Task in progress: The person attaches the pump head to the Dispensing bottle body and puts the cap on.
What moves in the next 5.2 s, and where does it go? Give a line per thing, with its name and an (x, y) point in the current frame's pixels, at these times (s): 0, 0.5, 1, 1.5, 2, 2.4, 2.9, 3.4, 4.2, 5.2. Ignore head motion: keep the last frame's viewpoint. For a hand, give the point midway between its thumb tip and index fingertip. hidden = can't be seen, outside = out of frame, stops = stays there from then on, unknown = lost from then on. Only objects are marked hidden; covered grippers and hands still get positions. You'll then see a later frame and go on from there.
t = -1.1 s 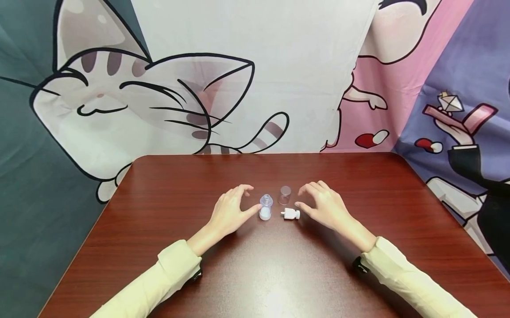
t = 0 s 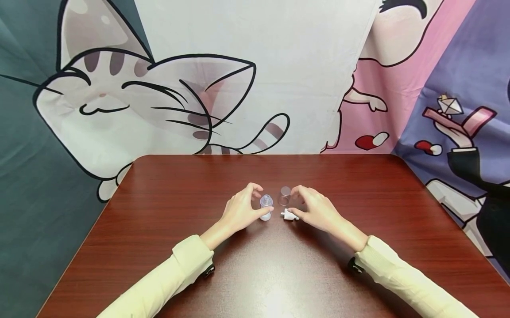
white pump head: (290, 215) (290, 215) (290, 215) (290, 215) (290, 214) (291, 214) (291, 214) (291, 212) (293, 205) (290, 195)
right hand: (290, 203) (288, 207) (286, 212) (287, 215) (287, 215) (288, 217) (288, 216) (290, 215) (291, 209) (289, 198)

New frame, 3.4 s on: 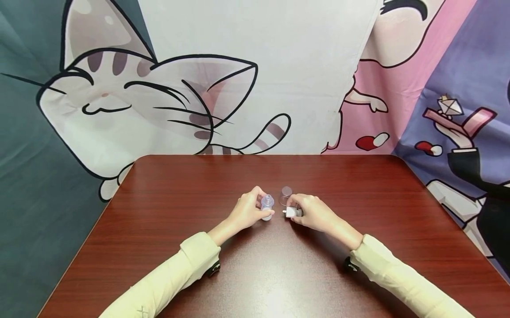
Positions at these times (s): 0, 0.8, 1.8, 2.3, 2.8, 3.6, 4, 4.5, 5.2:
white pump head: (292, 212) (294, 205) (292, 195) (287, 193) (281, 195) (277, 195) (275, 194) (273, 193) (270, 193)
right hand: (291, 215) (292, 208) (290, 198) (286, 196) (280, 199) (275, 198) (273, 197) (272, 194) (270, 194)

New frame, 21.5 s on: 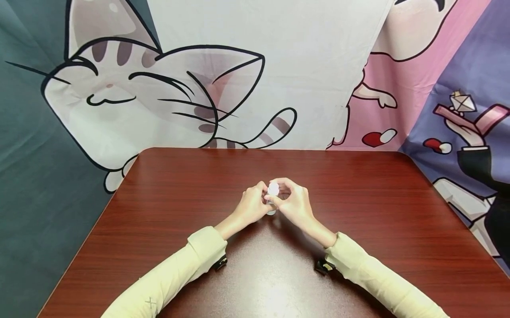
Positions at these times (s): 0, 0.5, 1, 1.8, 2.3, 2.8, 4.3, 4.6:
right hand: (268, 191) (268, 191) (268, 192) (270, 193) (271, 193) (275, 191) (293, 182) (292, 185)

